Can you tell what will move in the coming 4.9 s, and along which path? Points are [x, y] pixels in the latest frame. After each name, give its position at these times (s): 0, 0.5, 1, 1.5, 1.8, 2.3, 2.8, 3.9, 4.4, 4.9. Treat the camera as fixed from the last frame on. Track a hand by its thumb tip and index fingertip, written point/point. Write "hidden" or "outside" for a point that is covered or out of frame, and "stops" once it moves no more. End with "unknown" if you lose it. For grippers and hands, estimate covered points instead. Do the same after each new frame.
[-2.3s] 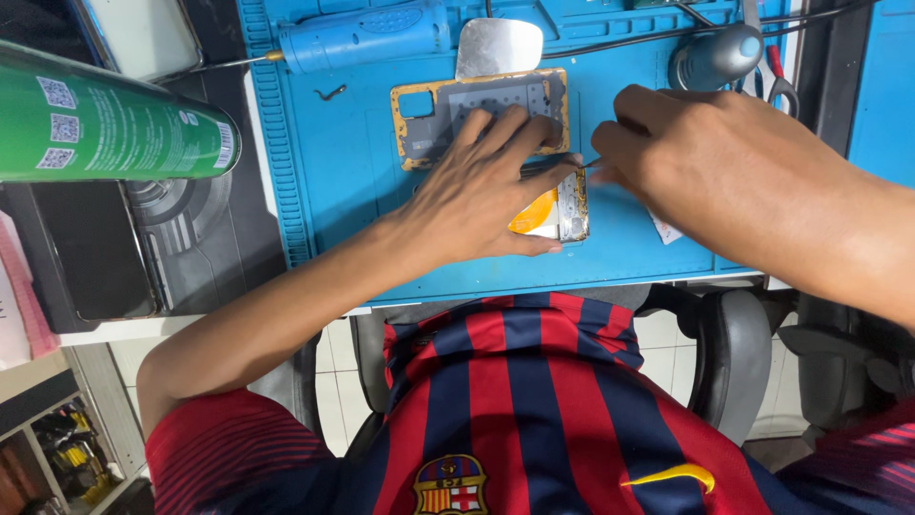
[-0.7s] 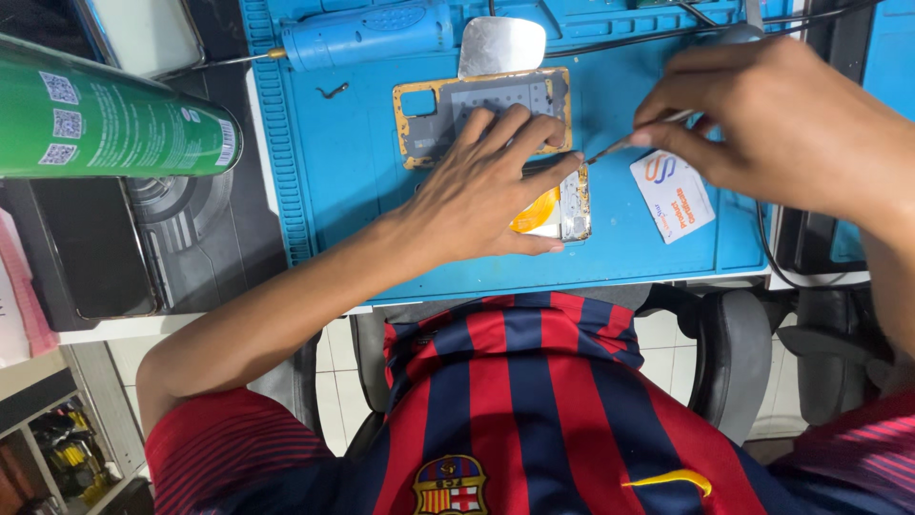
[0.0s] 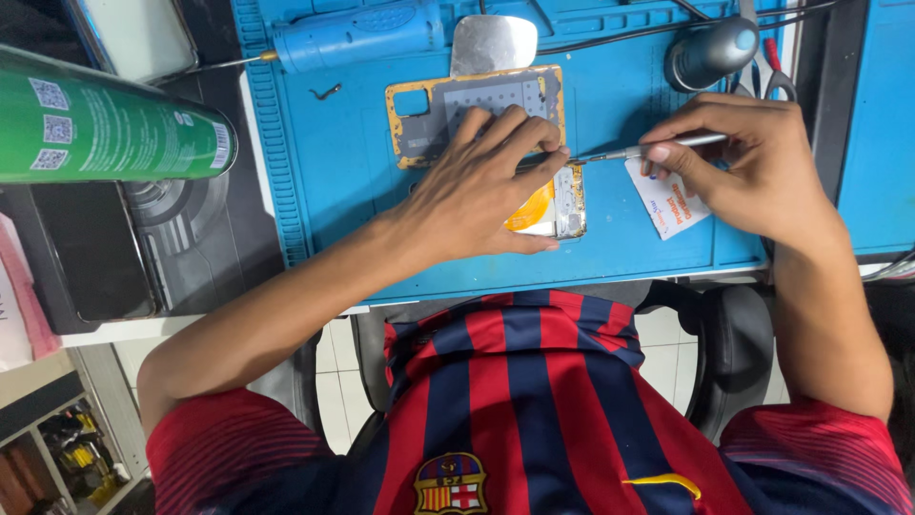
silver precision screwdriver with red cap: [661, 146] [668, 136] [514, 167] [478, 173] hidden hidden hidden hidden hidden [487, 137]
left hand: [544, 256]/[557, 159] [546, 255]/[557, 156] [443, 268]/[422, 147] [445, 267]/[435, 166] [441, 268]/[435, 174] [437, 271]/[433, 171] [433, 273]/[425, 165] [442, 271]/[432, 167] [438, 235]/[426, 168] [450, 204]/[453, 182]
right hand: [652, 150]/[648, 137] [670, 130]/[665, 125] [534, 177]/[518, 158] [505, 189]/[494, 164] [520, 201]/[473, 175] [509, 181]/[483, 162] [497, 166]/[444, 153] [492, 175]/[448, 149] [524, 172]/[432, 136] [539, 166]/[469, 141]

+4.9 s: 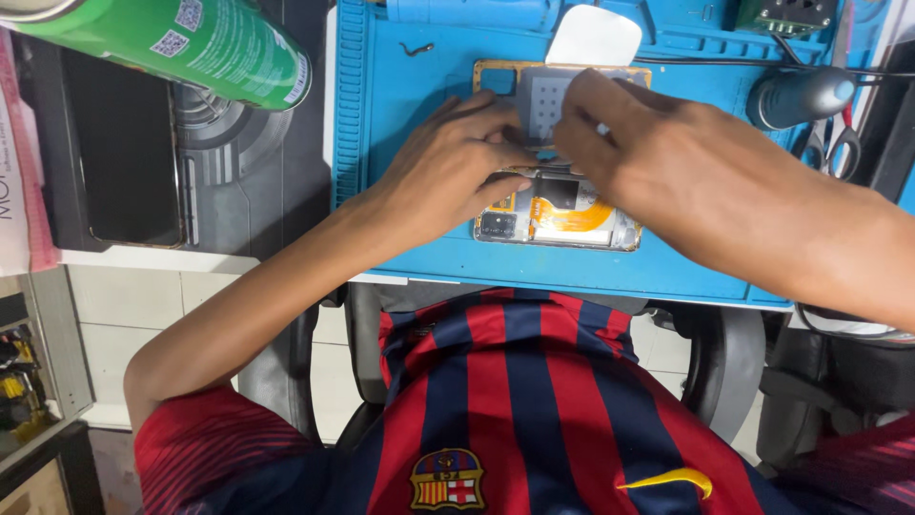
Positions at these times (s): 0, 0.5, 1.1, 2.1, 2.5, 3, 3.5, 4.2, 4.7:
silver precision screwdriver with red cap: [602, 130] [574, 199] [573, 207] hidden hidden [551, 217] hidden hidden hidden
left hand: [522, 190]/[528, 169] [529, 178]/[533, 166] [509, 170]/[519, 145] [525, 161]/[536, 139] [522, 163]/[552, 113] [530, 176]/[524, 162] [520, 179]/[516, 168] [567, 100]/[577, 75] [568, 106]/[564, 92]
right hand: [646, 171]/[583, 130] [627, 210]/[581, 173] [626, 218]/[572, 184] [588, 220]/[562, 180] [599, 222]/[567, 178] [617, 225]/[591, 198] [602, 221]/[579, 183] [555, 240]/[592, 212] [603, 249]/[566, 212]

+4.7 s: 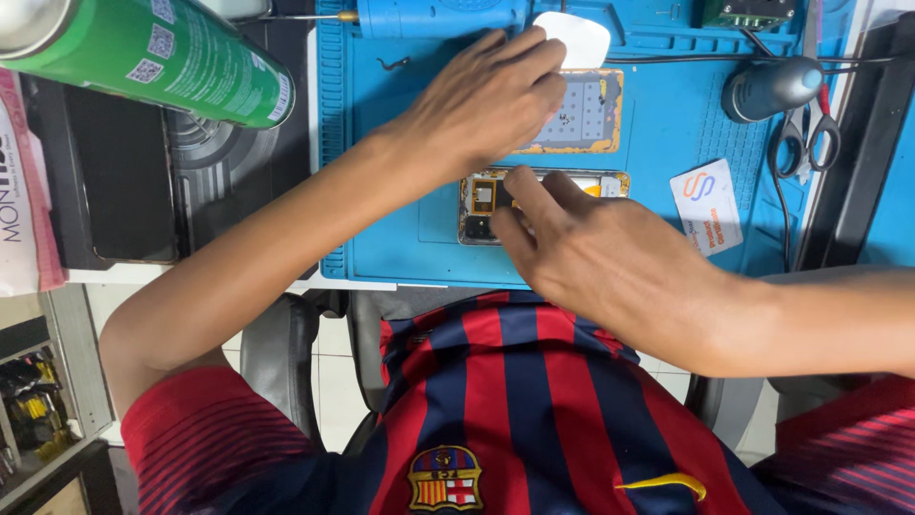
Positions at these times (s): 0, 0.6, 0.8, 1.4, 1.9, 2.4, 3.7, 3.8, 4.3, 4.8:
silver precision screwdriver with red cap: hidden hidden hidden [564, 200] [558, 218] [554, 222] hidden hidden hidden hidden
left hand: [546, 109]/[541, 96] [533, 118]/[531, 108] [497, 173]/[508, 149] [499, 241]/[511, 221] [485, 195]/[491, 178] [492, 190]/[496, 172] [480, 113]/[501, 75] [482, 107]/[498, 71] [477, 96]/[490, 75] [480, 99]/[494, 78]
right hand: [582, 248]/[544, 212] [574, 210]/[559, 186] [593, 221]/[541, 188] [595, 234]/[548, 205] [586, 248]/[543, 226] [562, 258]/[534, 230] [535, 247]/[510, 201] [496, 249]/[539, 211] [516, 252]/[547, 220] [548, 274]/[525, 226]

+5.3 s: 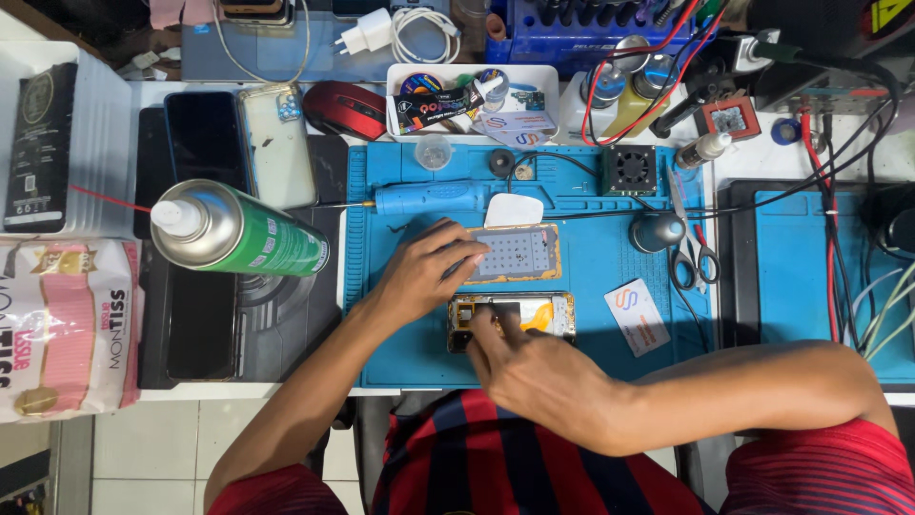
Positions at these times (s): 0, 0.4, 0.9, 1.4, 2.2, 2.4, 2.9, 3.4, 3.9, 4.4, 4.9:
silver precision screwdriver with red cap: hidden hidden hidden hidden [547, 303] [550, 296] [508, 338] [503, 349] [513, 339] [529, 316] [557, 258]
left hand: [475, 262]/[483, 249] [474, 265]/[483, 250] [477, 268]/[487, 254] [481, 273]/[489, 261] [495, 316]/[499, 301] [492, 307]/[500, 296] [465, 344]/[472, 331] [473, 373]/[477, 348] [477, 376]/[480, 351] [488, 360]/[487, 348] [491, 265]/[496, 256]
right hand: [513, 362]/[500, 337] [499, 360]/[532, 345] [526, 366]/[505, 343] [533, 370]/[513, 354] [560, 315]/[545, 295] [566, 307]/[554, 289] [523, 350]/[516, 333] [517, 359]/[505, 343] [517, 352]/[511, 333] [536, 328]/[523, 314] [551, 260]/[557, 254]

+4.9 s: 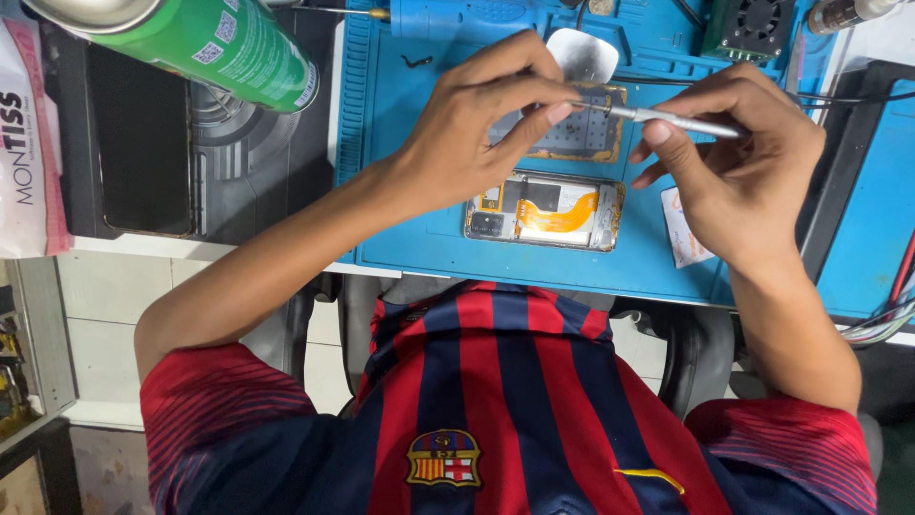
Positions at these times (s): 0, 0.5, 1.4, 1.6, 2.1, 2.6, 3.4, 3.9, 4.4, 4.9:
silver precision screwdriver with red cap: [665, 120] [580, 171] [563, 160] [561, 163] hidden hidden hidden hidden [494, 134] [510, 146]
left hand: [563, 117]/[575, 104] [543, 123]/[563, 118] [557, 147]/[527, 129] [564, 142]/[542, 132] [435, 146]/[479, 105] [463, 245]/[444, 135] [460, 253]/[449, 107] stops
right hand: [655, 121]/[664, 115] [586, 187]/[573, 161] [551, 192]/[511, 158] [551, 199]/[508, 167] [530, 193]/[492, 158] [509, 172]/[455, 148] [551, 157]/[469, 116] [552, 159]/[449, 96] [531, 162]/[485, 133] [545, 161]/[493, 131]

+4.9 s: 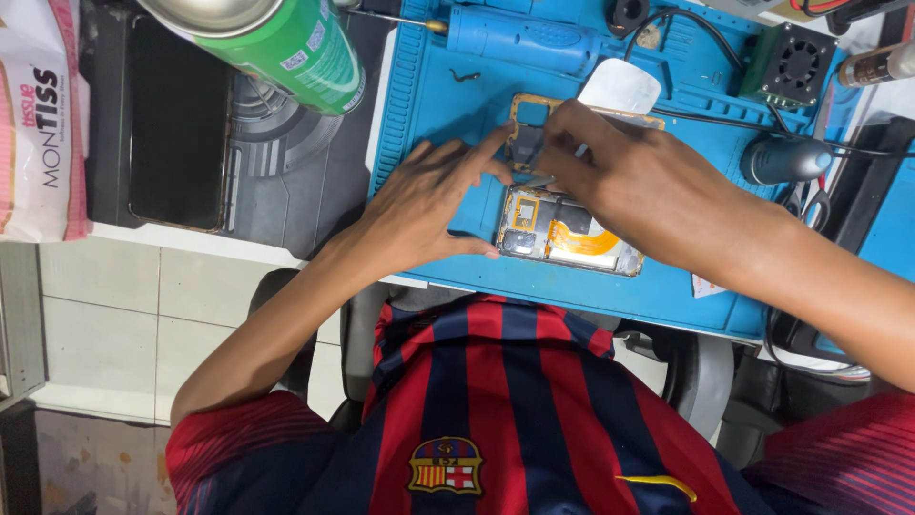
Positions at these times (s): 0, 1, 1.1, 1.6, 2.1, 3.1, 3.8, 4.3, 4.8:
silver precision screwdriver with red cap: [560, 166] [580, 170] [586, 167] [590, 161] [646, 145] [579, 195] [552, 204] [542, 198] [539, 182]
left hand: [489, 265]/[501, 122] [491, 266]/[504, 121] [491, 266]/[507, 122] [494, 270]/[505, 127] [558, 165]/[562, 154] [593, 141]/[592, 129] [616, 122]/[625, 103] [605, 116]/[609, 100] [570, 116]/[580, 104]
right hand: [593, 184]/[545, 151] [577, 188]/[566, 163] [573, 188]/[570, 163] [577, 179]/[577, 159] [629, 156]/[641, 146] [557, 209]/[561, 184] [538, 221]/[541, 195] [530, 217]/[542, 152] [563, 238]/[542, 195]

